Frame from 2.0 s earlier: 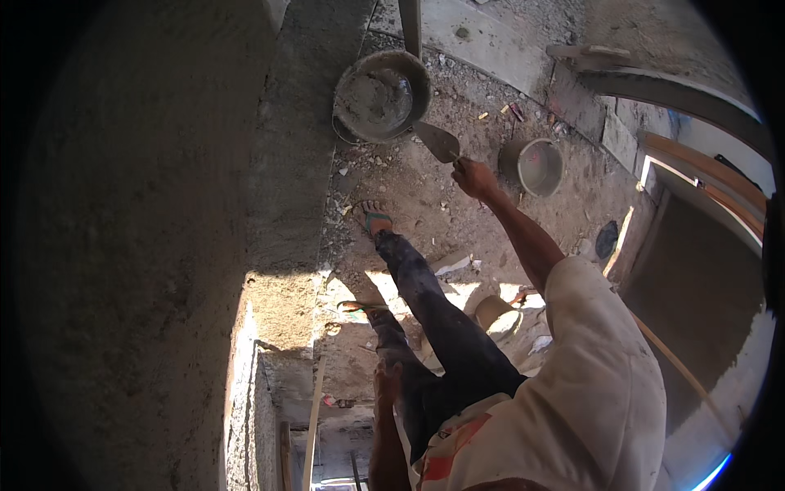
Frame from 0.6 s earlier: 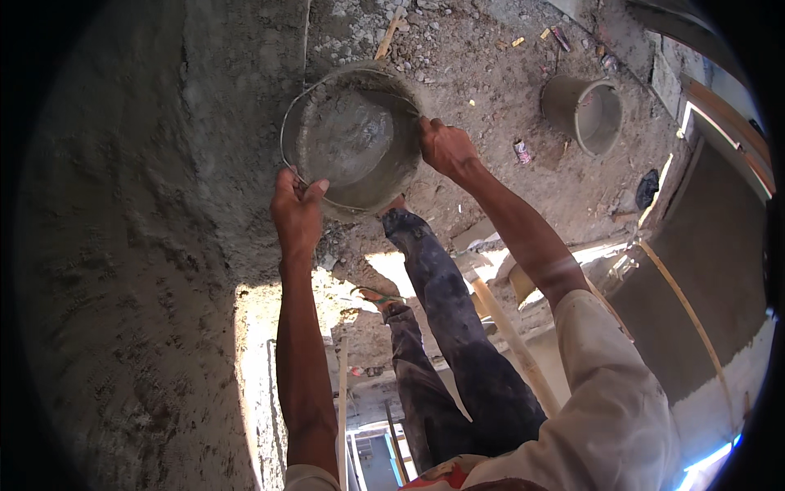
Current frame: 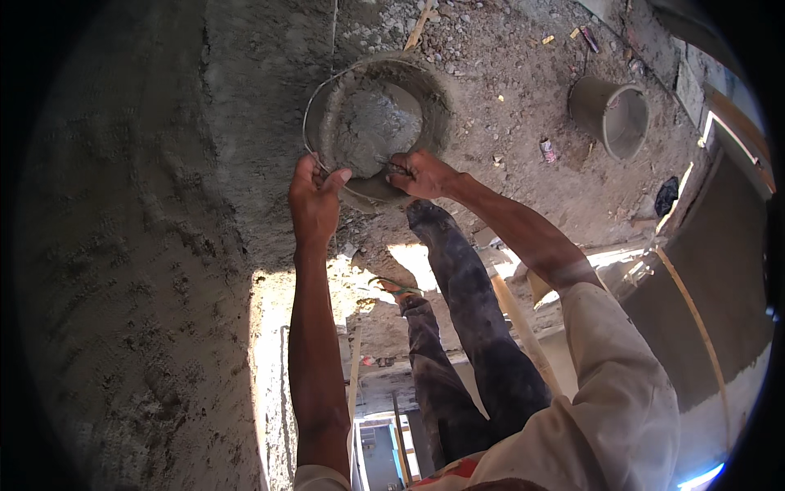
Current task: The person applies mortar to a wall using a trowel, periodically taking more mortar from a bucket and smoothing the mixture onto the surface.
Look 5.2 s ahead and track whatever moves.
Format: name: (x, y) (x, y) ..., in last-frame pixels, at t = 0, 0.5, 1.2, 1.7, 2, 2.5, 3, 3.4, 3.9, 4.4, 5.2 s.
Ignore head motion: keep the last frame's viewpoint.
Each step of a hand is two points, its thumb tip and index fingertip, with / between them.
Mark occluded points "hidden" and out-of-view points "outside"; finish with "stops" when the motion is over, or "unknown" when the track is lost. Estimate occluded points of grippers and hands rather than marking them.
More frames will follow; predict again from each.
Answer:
wooden-handled pointed trowel: (372, 150) (387, 187) hidden outside outside hidden hidden hidden hidden outside (511, 249)
left hand: (350, 170)/(330, 157) (381, 328)/(355, 313) outside outside outside outside outside outside outside outside (413, 380)/(398, 361)
right hand: (396, 178)/(396, 170) (423, 252)/(417, 234) unknown

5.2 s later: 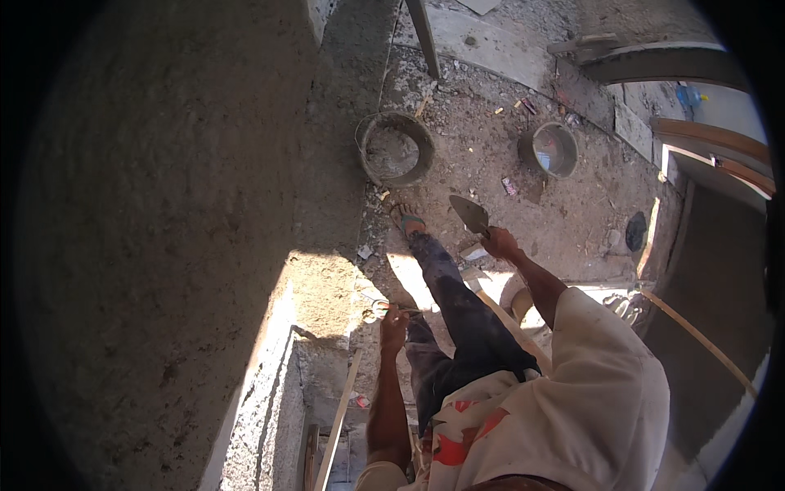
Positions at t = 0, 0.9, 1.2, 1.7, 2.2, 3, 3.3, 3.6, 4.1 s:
wooden-handled pointed trowel: (471, 216) (401, 171) (392, 175) (399, 148) outside outside outside hidden hidden
left hand: (405, 316)/(394, 308) (369, 160)/(366, 154) (366, 160)/(362, 156) (374, 300)/(368, 296) (255, 489)/(239, 490) outside unknown
right hand: (477, 239)/(482, 236) (424, 177)/(426, 174) (409, 183)/(408, 180) (413, 173)/(414, 169) outside outside outside unknown

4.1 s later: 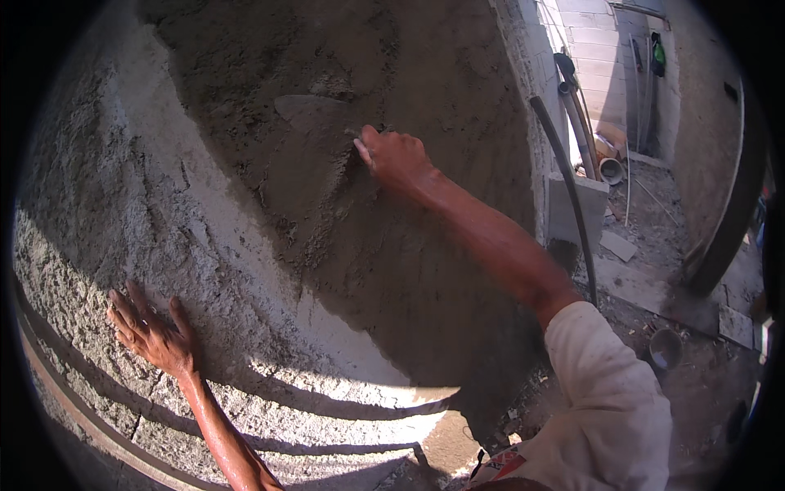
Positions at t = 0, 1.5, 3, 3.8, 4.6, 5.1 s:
wooden-handled pointed trowel: (319, 118) (407, 93) (450, 369) (577, 348) (562, 356) (556, 357)
left hand: (170, 297)/(130, 281) (174, 295)/(131, 277) (173, 316)/(138, 302) (416, 399)/(396, 397) (424, 393)/(410, 392) (418, 381)/(405, 378)
right hand: (358, 149)/(374, 149) (411, 114)/(412, 128) (460, 385)/(465, 395) (586, 358)/(587, 359) (571, 365)/(572, 365) (562, 362)/(563, 361)

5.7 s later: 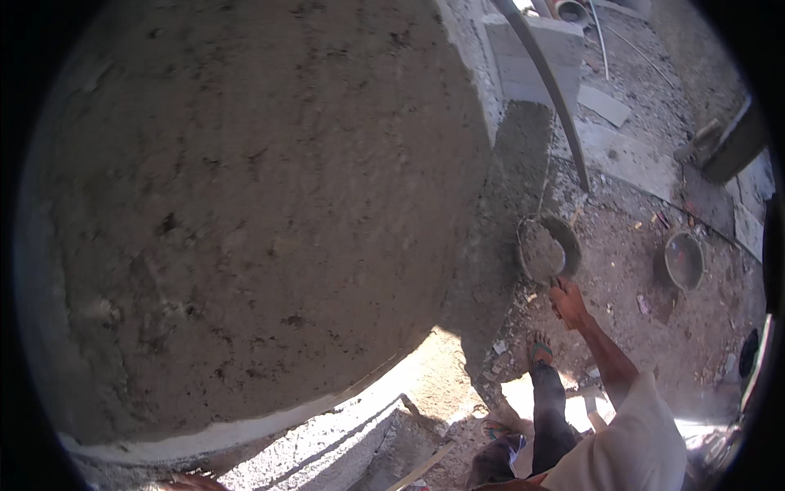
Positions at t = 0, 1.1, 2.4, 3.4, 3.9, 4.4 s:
wooden-handled pointed trowel: (545, 258) (297, 485) hidden hidden hidden (114, 306)
left hand: (176, 459)/(160, 465) outside unknown
right hand: (551, 288)/(551, 289) outside unknown

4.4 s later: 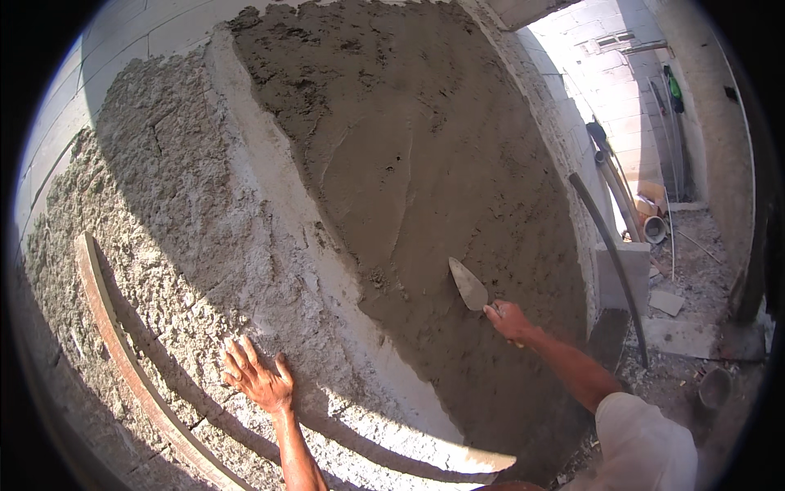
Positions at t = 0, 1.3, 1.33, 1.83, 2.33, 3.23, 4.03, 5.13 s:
wooden-handled pointed trowel: (470, 287) (610, 392) (608, 396) (628, 405) (605, 432) (601, 399) (556, 73) (331, 175)
left hand: (276, 352)/(242, 338) (589, 402)/(583, 405) (591, 397)/(585, 399) (598, 412)/(596, 410) (595, 418)/(592, 416) outside outside (310, 362)/(277, 356)
right hand: (490, 308)/(499, 319) (618, 402)/(618, 400) (616, 405)/(617, 403) (636, 409)/(638, 408) (611, 435)/(611, 436) (610, 414)/(609, 417) (485, 107)/(509, 103) (368, 164)/(379, 152)

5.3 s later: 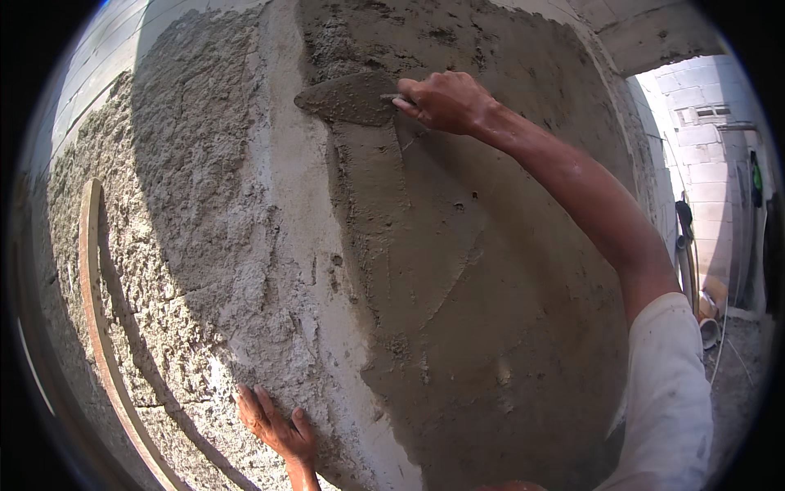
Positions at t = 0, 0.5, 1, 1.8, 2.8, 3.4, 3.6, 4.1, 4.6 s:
wooden-handled pointed trowel: (353, 99) (384, 3) (458, 76) (330, 36) (391, 21) (406, 48) (469, 233) hidden outside
left hand: (297, 408)/(258, 388) (306, 406)/(268, 386) (303, 404)/(264, 386) (299, 407)/(262, 388) (304, 406)/(266, 387) (300, 404)/(263, 383) (293, 407)/(258, 387) outside outside
right hand: (399, 103)/(418, 98) (407, 1)/(426, 6) (488, 92)/(502, 108) (365, 37)/(392, 45) (413, 27)/(433, 43) (429, 67)/(453, 84) (506, 259)/(517, 270) unknown

